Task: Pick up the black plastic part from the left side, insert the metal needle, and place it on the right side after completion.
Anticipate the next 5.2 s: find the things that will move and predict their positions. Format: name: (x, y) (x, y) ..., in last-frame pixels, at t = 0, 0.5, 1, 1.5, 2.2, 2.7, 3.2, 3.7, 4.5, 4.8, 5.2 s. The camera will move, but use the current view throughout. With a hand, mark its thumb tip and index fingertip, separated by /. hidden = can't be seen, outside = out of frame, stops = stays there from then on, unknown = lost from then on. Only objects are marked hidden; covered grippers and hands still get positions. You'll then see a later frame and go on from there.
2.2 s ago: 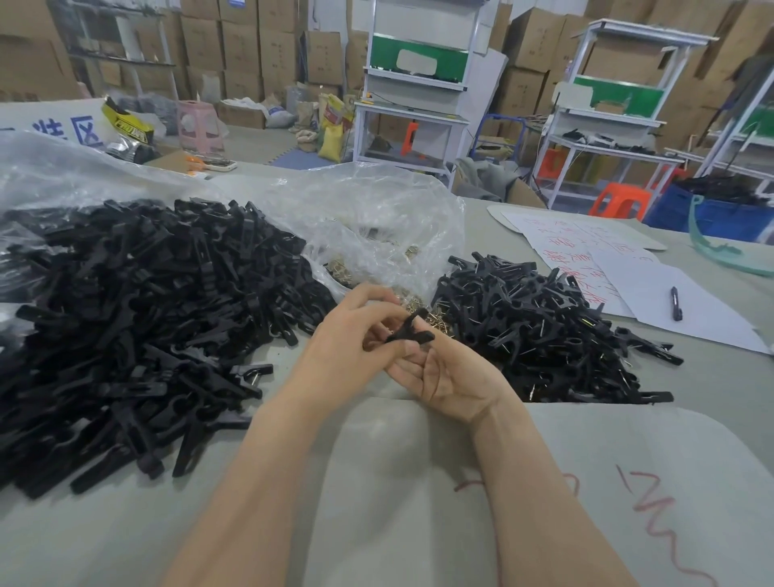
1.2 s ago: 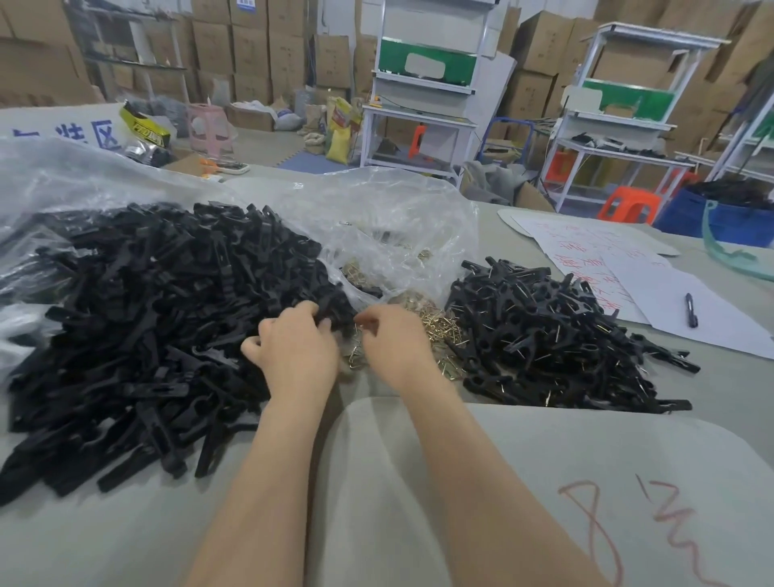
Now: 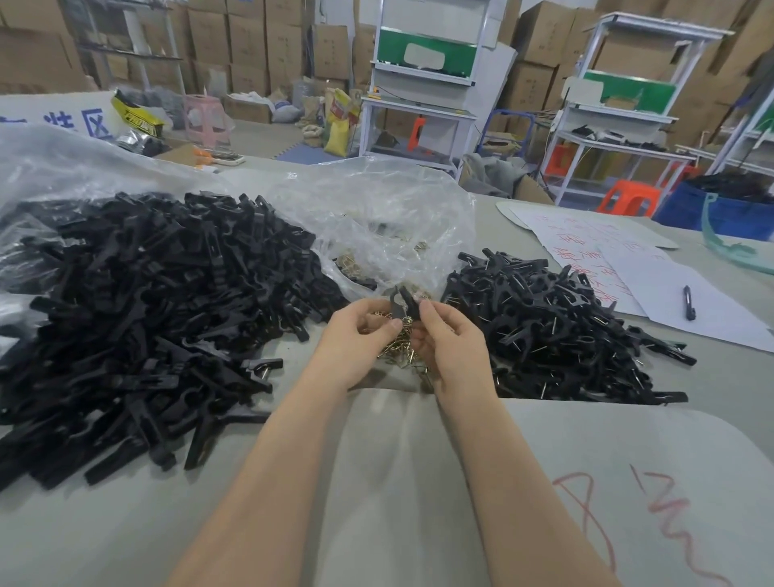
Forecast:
black plastic clip half: (395, 307) (390, 306) (391, 307) (391, 305) (391, 305) (416, 321) (362, 279) (357, 280) (369, 279) (380, 285) (382, 303)
black plastic clip half: (411, 305) (403, 304) (406, 315) (402, 303) (399, 304) (421, 321) (367, 280) (363, 283) (374, 280) (383, 286) (388, 310)
brass wire spring pin: hidden hidden hidden hidden hidden hidden hidden (418, 325) (424, 312) (421, 320) (427, 308)
left hand: (402, 321)/(402, 307) (397, 313)/(397, 312) (394, 312)/(396, 311) (393, 315)/(399, 309) (398, 316)/(400, 312) (403, 317)/(404, 312) (357, 291)/(360, 290) (360, 288)/(363, 286) (368, 294)/(373, 291) (377, 303)/(377, 298) (383, 319)/(377, 305)
right hand: (416, 304)/(412, 303) (400, 319)/(403, 306) (414, 313)/(398, 302) (407, 311)/(404, 296) (407, 310)/(402, 299) (410, 308)/(416, 305) (393, 349)/(410, 343) (424, 314)/(422, 312) (432, 314)/(417, 301) (425, 318)/(419, 316) (433, 303)/(429, 303)

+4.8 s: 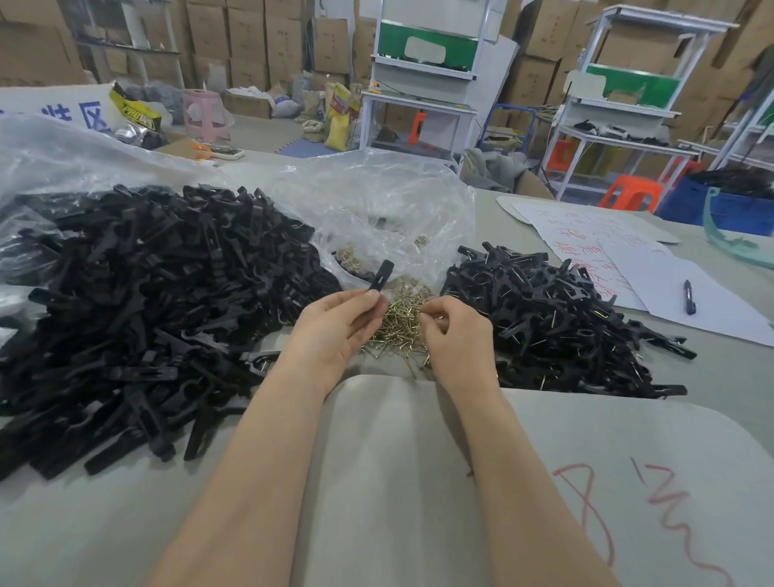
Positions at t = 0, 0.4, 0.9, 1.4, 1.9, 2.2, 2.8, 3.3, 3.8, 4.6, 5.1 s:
black plastic clip half: (380, 278) (382, 297) (402, 301) (402, 302) (405, 306) (411, 305) (423, 315) (421, 320) (421, 322) hidden hidden
black plastic clip half: (382, 280) (388, 304) (407, 311) (408, 312) (410, 315) (415, 316) (428, 321) (430, 327) (430, 330) hidden hidden
left hand: (377, 296)/(377, 292) (382, 313)/(376, 298) (399, 318)/(406, 303) (400, 320)/(401, 303) (405, 323)/(403, 307) (414, 325)/(409, 310) (427, 326)/(417, 307) (429, 331)/(406, 321) (434, 335)/(422, 322) (308, 331)/(308, 316) (303, 263)/(307, 270)
right hand: (424, 312)/(419, 310) (433, 297)/(428, 297) (428, 294)/(429, 308) (428, 296)/(435, 313) (425, 296)/(432, 314) (420, 298)/(433, 313) (421, 282)/(388, 324) (421, 290)/(391, 327) (432, 293)/(396, 327) (395, 298)/(399, 277) (312, 337)/(312, 299)

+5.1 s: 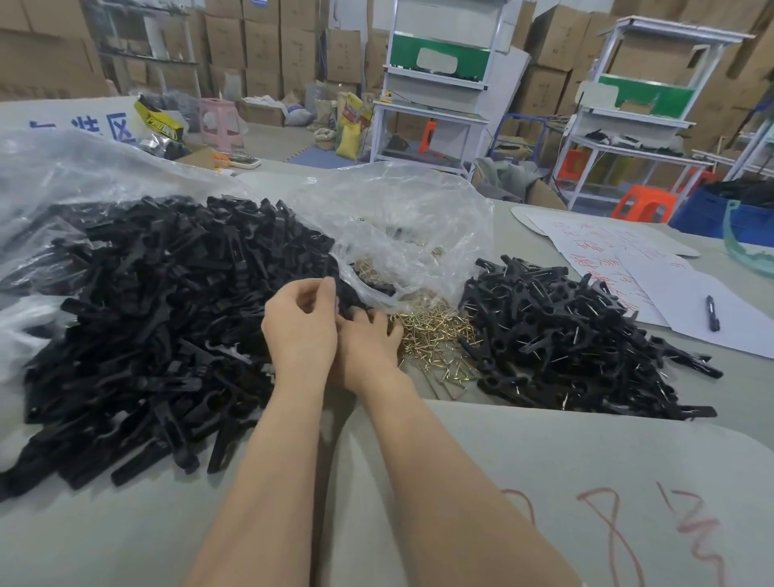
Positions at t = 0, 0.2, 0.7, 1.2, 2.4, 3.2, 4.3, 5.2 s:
black plastic clip half: (331, 277) (328, 289) (384, 306) (393, 308) (414, 304) (422, 319) (372, 280) (398, 303)
black plastic clip half: hidden hidden (410, 323) (417, 318) (429, 306) (434, 314) (378, 281) (405, 308)
left hand: (325, 275)/(328, 281) (313, 269)/(327, 284) (376, 301)/(391, 291) (387, 309)/(390, 299) (416, 312)/(413, 299) (423, 306)/(428, 295) (374, 289)/(376, 287) (406, 320)/(400, 311)
right hand: (331, 348)/(330, 309) (340, 325)/(342, 318) (422, 316)/(422, 315) (430, 312)/(422, 325) (432, 309)/(421, 327) (429, 312)/(439, 336) (399, 352)/(404, 331) (453, 302)/(448, 293)

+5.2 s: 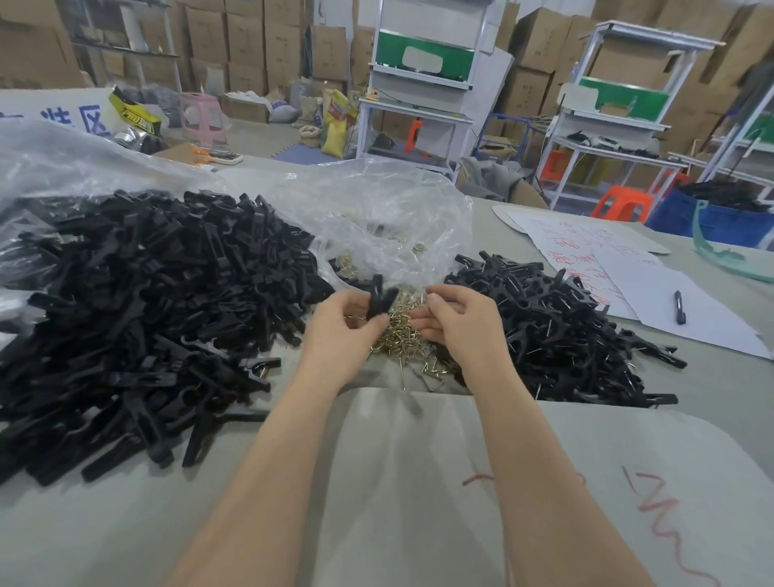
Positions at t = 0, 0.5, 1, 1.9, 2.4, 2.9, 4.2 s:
black plastic clip half: (376, 298) (396, 313) (401, 315) (428, 319) (472, 252) hidden hidden
black plastic clip half: (383, 303) (398, 324) (403, 325) (434, 328) (476, 257) hidden hidden
brass wire spring pin: (424, 299) (412, 313) (410, 315) hidden hidden hidden hidden
black plastic clip half: hidden (327, 311) (327, 311) (327, 311) (327, 312) (327, 312) (405, 312)
left hand: (384, 315)/(378, 306) (389, 332)/(396, 315) (395, 332)/(400, 312) (435, 336)/(439, 316) (370, 306)/(354, 275) (302, 333)/(308, 316) (361, 306)/(364, 289)
right hand: (430, 297)/(426, 288) (416, 304)/(414, 317) (412, 306)/(411, 318) (420, 310)/(399, 333) (464, 246)/(476, 255) (342, 322)/(320, 304) (410, 318)/(412, 304)

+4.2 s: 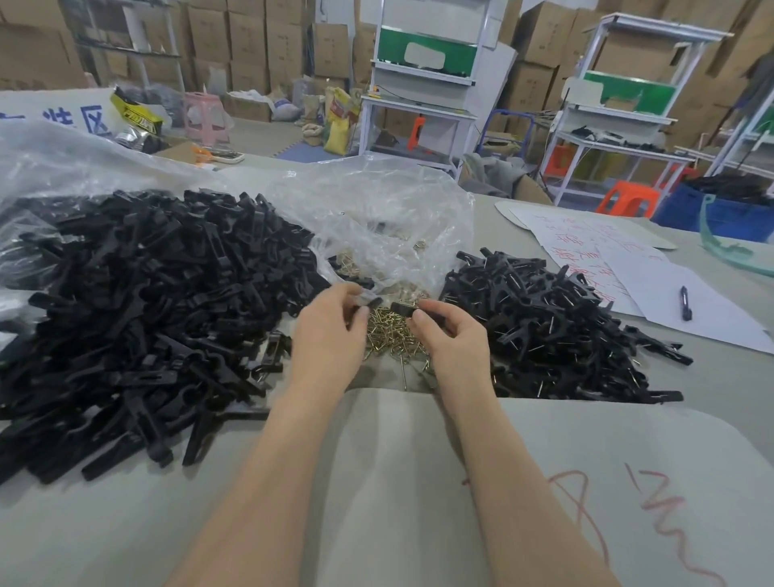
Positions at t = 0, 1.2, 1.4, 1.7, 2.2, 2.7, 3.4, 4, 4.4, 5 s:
black plastic clip half: (370, 305) (386, 296) (387, 298) (389, 298) (389, 295) (412, 302) (334, 277) (357, 281) (361, 279) (363, 273)
black plastic clip half: (405, 310) (399, 295) (403, 297) (400, 298) (399, 297) (417, 302) (339, 279) (363, 283) (366, 281) (367, 274)
left hand: (362, 303)/(365, 286) (396, 300)/(399, 314) (397, 304)/(404, 309) (398, 310)/(410, 304) (396, 306)/(409, 318) (395, 305)/(396, 295) (337, 286)/(345, 283) (358, 289)/(373, 290) (360, 289)/(370, 288) (360, 286)/(362, 288)
right hand: (411, 316)/(413, 302) (402, 301)/(393, 288) (404, 303)/(399, 284) (410, 306)/(400, 292) (410, 304)/(400, 290) (423, 292)/(418, 302) (402, 324)/(397, 316) (416, 306)/(406, 291) (409, 304)/(395, 296) (415, 287)/(412, 287)

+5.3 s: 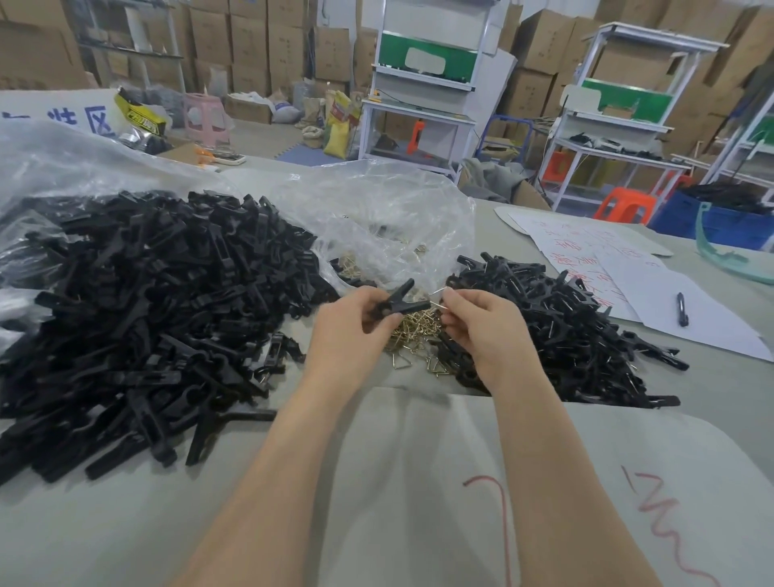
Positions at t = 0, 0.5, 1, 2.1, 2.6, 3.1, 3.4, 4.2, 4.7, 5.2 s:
black plastic clip half: (393, 300) (406, 307) (411, 309) (428, 312) (437, 325) (433, 328) (430, 331) hidden hidden hidden
black plastic clip half: (400, 307) (411, 317) (416, 320) (433, 323) (445, 334) (441, 339) (441, 340) hidden hidden hidden
brass wire spring pin: (437, 301) (429, 307) (429, 312) (449, 312) (454, 324) (449, 328) hidden hidden hidden hidden
black plastic clip half: hidden hidden hidden hidden hidden hidden hidden (273, 287) (248, 286) (383, 299)
left hand: (398, 314)/(396, 299) (402, 324)/(405, 305) (407, 324)/(412, 304) (449, 326)/(451, 302) (444, 343)/(457, 321) (444, 348)/(451, 325) (445, 348)/(451, 325) (280, 266)/(289, 256) (249, 268)/(262, 253) (386, 304)/(388, 291)
right hand: (442, 293)/(438, 295) (431, 296)/(434, 307) (428, 303)/(431, 314) (450, 303)/(393, 304) (469, 307)/(398, 325) (457, 320)/(396, 328) (447, 318)/(397, 327) (450, 272)/(496, 233) (301, 341)/(289, 329) (411, 306)/(402, 301)

